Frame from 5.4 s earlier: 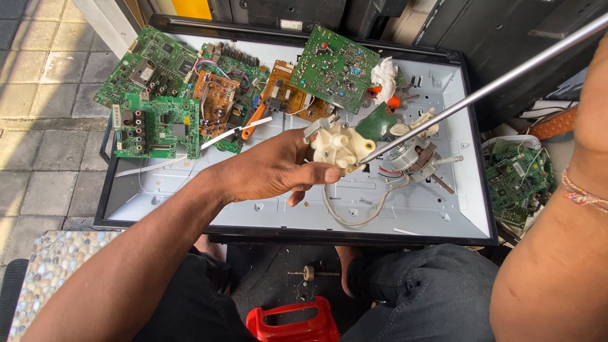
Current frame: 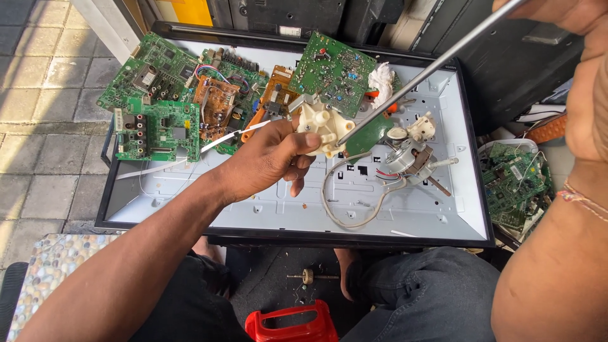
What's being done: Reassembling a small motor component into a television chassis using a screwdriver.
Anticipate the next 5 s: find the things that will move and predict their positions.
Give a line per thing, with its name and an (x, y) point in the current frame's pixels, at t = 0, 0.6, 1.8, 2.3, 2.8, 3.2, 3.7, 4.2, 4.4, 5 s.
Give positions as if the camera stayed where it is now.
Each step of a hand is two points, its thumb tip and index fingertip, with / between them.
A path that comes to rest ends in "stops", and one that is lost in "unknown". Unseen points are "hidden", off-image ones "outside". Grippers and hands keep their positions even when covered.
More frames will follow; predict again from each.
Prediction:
cream plastic motor gearbox: (322, 125) (318, 118) (303, 120) (319, 124) (307, 123) (317, 137) (320, 163) (307, 173) (283, 193) (283, 193)
long screwdriver with red and black handle: (465, 40) (439, 37) (421, 35) (428, 38) (418, 38) (426, 41) (407, 17) (378, 42) (312, 73) (266, 143)
left hand: (321, 137)/(299, 161) (313, 123)/(293, 149) (310, 123)/(298, 145) (315, 127)/(306, 145) (315, 125)/(304, 143) (323, 143)/(306, 154) (325, 171)/(322, 169) (305, 192)/(292, 156) (273, 200)/(264, 182) (230, 183)/(208, 176)
right hand: (579, 32)/outside outside/(516, 4) outside/(479, 21) outside/(475, 24) outside outside outside/(416, 22) (378, 61)/(367, 64) (369, 80)/(362, 82) (307, 106)/(293, 115)

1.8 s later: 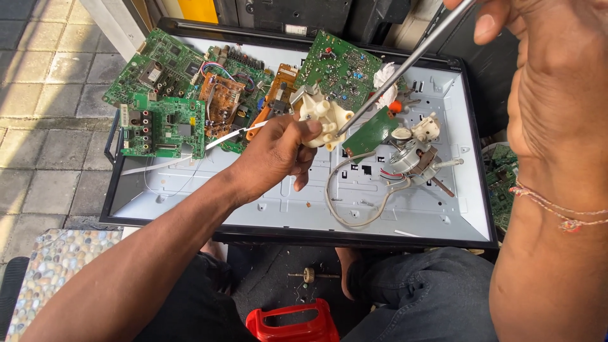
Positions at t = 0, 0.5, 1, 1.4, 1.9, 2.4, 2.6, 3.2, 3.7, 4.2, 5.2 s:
cream plastic motor gearbox: (321, 118) (337, 122) (325, 121) (335, 135) (328, 162) (314, 171) (292, 191) (292, 191) (278, 184) (314, 118) (307, 121)
long screwdriver with red and black handle: (432, 36) (439, 39) (431, 38) (440, 42) (420, 17) (390, 42) (322, 72) (273, 142) (195, 112) (222, 153) (287, 254)
left hand: (317, 122)/(304, 143) (322, 126)/(312, 144) (322, 124)/(310, 142) (329, 143)/(312, 153) (329, 171)/(325, 168) (308, 191)/(295, 155) (277, 199)/(267, 180) (235, 181)/(213, 174) (191, 182)/(161, 206) (221, 225)/(217, 235) outside/(272, 312)
right hand: outside/(491, 23) outside/(487, 26) outside outside/(468, 0) outside/(429, 23) (390, 60)/(378, 64) (379, 80)/(371, 81) (316, 105)/(303, 113) (260, 203)/(279, 167) (307, 105)/(304, 114) (312, 98)/(296, 108)

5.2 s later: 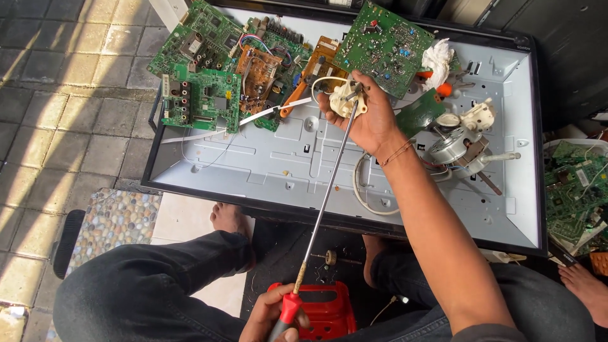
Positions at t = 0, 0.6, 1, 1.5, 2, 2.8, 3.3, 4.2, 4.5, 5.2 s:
cream plastic motor gearbox: (348, 99) (347, 100) (342, 99) (337, 101) (336, 103) (335, 107) (338, 104) stops
long screwdriver with red and black handle: (314, 234) (308, 229) (312, 229) (312, 220) (311, 219) (305, 226) (308, 232) (306, 224) (308, 220) (302, 219)
left hand: (296, 326)/(295, 288) (289, 313)/(290, 284) (291, 313)/(292, 283) (291, 305)/(293, 275) (288, 301)/(292, 271) (267, 289)/(298, 288) (276, 293)/(307, 295) (272, 297)/(291, 269) (290, 288)/(288, 259) (276, 285)/(282, 259)
right hand: (355, 74)/(337, 84) (354, 75)/(325, 83) (352, 76)/(340, 80) (346, 80)/(342, 82) (344, 83)/(343, 87) (340, 91)/(345, 88) (344, 91)/(348, 87) (346, 90)/(354, 93) stops

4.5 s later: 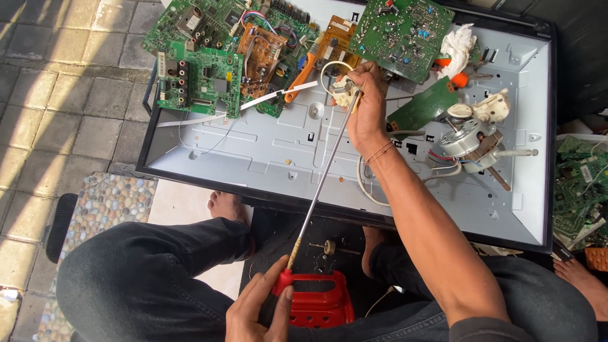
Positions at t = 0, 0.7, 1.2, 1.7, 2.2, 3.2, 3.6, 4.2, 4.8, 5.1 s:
left hand: (289, 288)/(286, 257) (274, 285)/(280, 257) (254, 289)/(284, 258) (271, 291)/(276, 251) (269, 280)/(289, 254) (268, 290)/(279, 264) (268, 288)/(280, 262) stops
right hand: (352, 77)/(357, 79) (355, 76)/(358, 76) (356, 76)/(359, 76) (358, 75)/(359, 75) (359, 74)/(360, 75) (365, 73)/(363, 74) stops

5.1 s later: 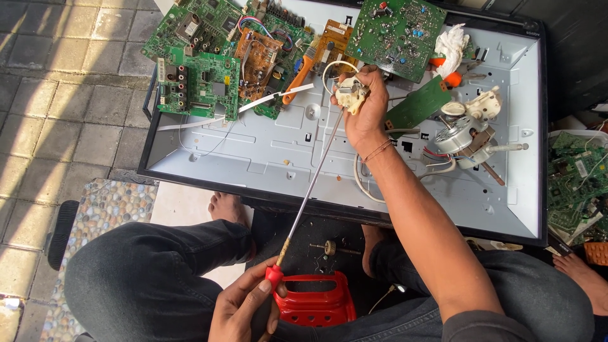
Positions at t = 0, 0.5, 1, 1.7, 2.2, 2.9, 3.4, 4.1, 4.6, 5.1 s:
cream plastic motor gearbox: (351, 95) (351, 95) (349, 98) (353, 95) (357, 93) (357, 92) (357, 91) (365, 91) (364, 90) (360, 91)
left hand: (269, 282)/(281, 259) (270, 282)/(282, 260) (267, 273)/(295, 263) (255, 288)/(278, 257) (272, 288)/(273, 250) (275, 276)/(273, 253) (270, 291)/(287, 262) (265, 297)/(281, 257) (287, 279)/(284, 249) (278, 282)/(299, 263)
right hand: (360, 77)/(360, 76) (359, 77)/(360, 77) (357, 82)/(360, 79) (361, 77)/(362, 77) (368, 75)/(367, 73) (369, 77)/(369, 74) (372, 76)/(372, 72) (378, 75)/(378, 70) (374, 76)/(376, 73) (372, 77)/(374, 72)

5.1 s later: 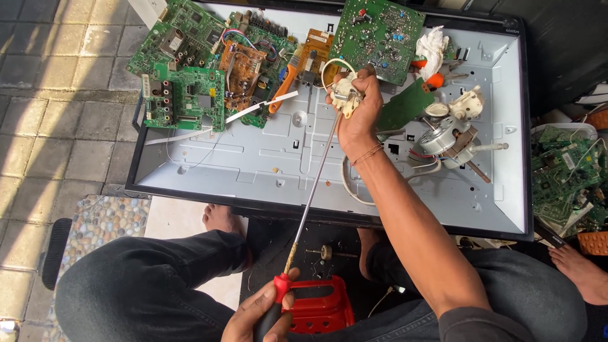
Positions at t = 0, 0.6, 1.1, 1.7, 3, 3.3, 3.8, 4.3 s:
left hand: (272, 290)/(294, 269) (256, 297)/(283, 266) (270, 291)/(270, 256) (289, 287)/(287, 259) (253, 293)/(283, 269) (277, 291)/(272, 260) (261, 292)/(294, 270) (287, 290)/(279, 258)

